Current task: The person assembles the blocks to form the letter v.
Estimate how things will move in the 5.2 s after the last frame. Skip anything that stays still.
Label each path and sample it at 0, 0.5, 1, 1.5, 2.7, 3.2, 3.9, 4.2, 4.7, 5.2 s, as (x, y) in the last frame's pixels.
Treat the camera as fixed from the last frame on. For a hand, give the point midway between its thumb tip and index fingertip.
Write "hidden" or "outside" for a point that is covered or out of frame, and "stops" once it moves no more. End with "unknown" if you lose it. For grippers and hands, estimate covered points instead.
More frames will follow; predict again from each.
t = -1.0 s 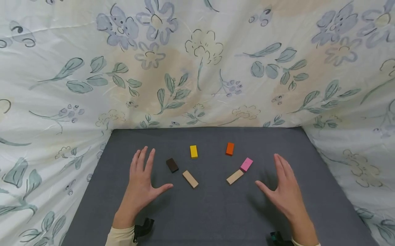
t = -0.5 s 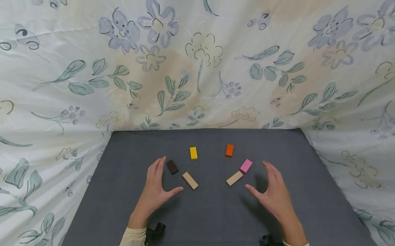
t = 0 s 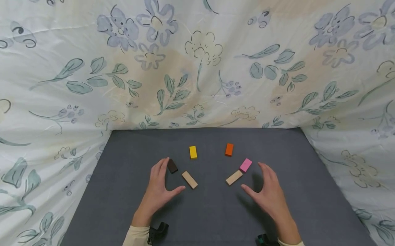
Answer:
left hand: (177, 173) (178, 175) (181, 175) (182, 175) (184, 177) (186, 177) (187, 178) stops
right hand: (252, 175) (249, 176) (247, 176) (247, 177) (245, 177) (244, 178) (240, 179) (240, 180) stops

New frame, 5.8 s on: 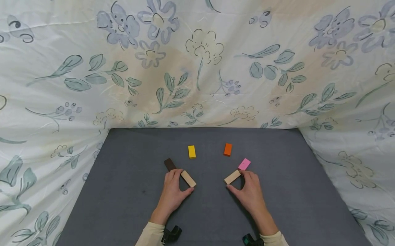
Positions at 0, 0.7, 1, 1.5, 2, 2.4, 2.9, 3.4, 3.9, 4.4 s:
light wooden block: (188, 179) (189, 179) (189, 180) (191, 180) (192, 181) (193, 182) (195, 183) (197, 183) (199, 184) (200, 184)
light wooden block: (233, 177) (233, 178) (233, 178) (231, 179) (228, 180) (226, 181) (224, 182) (223, 182) stops
left hand: (189, 180) (189, 180) (190, 181) (192, 182) (193, 183) (195, 184) (196, 185) (198, 185) (200, 185) (201, 185)
right hand: (235, 179) (236, 180) (236, 180) (234, 181) (232, 183) (230, 184) (227, 185) (226, 185) (225, 185) (223, 186)

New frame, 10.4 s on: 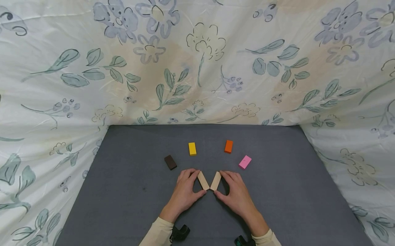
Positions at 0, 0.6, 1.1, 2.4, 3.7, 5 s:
right hand: (218, 183) (218, 183) (220, 183) (221, 183) (222, 182) (235, 176)

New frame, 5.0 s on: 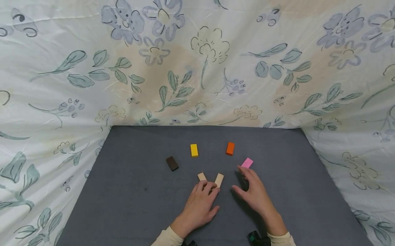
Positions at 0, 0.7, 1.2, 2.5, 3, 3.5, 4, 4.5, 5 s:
right hand: (237, 177) (244, 174) (249, 171) (252, 167) stops

